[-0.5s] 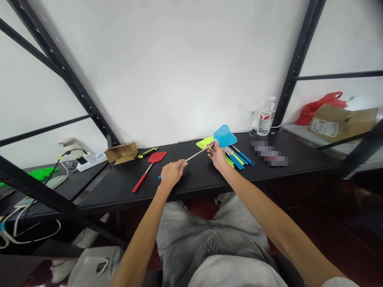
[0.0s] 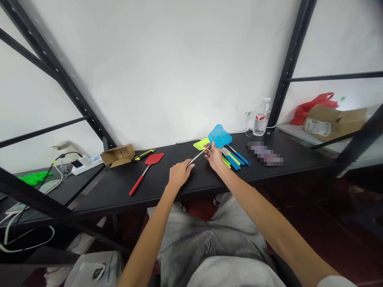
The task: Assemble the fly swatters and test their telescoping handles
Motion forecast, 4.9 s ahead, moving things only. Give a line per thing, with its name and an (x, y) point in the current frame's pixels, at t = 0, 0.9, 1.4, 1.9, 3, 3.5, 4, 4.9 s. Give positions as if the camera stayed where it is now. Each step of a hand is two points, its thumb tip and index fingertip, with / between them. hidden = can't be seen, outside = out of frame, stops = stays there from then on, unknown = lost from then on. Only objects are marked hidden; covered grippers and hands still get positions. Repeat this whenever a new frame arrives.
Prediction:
blue fly swatter: (206, 148) (206, 150) (199, 147) (200, 151) stops
left hand: (193, 165)/(190, 162) (198, 162)/(196, 163) (198, 161)/(196, 160) (203, 165)/(201, 166) (199, 168)/(200, 172) (198, 169)/(200, 174) (198, 169)/(199, 174) (150, 168)/(148, 169)
right hand: (214, 140)/(209, 145) (210, 142)/(207, 147) (197, 151)/(195, 154) (200, 153)/(199, 155) (203, 157)/(198, 156) (202, 160)/(199, 161) stops

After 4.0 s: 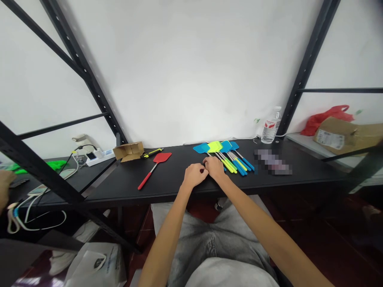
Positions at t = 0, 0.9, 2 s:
red fly swatter: (154, 167) (155, 167) (205, 153)
left hand: (204, 170)/(204, 175) (158, 165)/(156, 166) (204, 157)/(204, 154)
right hand: (208, 162)/(204, 163) (207, 163)/(203, 164) (205, 152)/(201, 156)

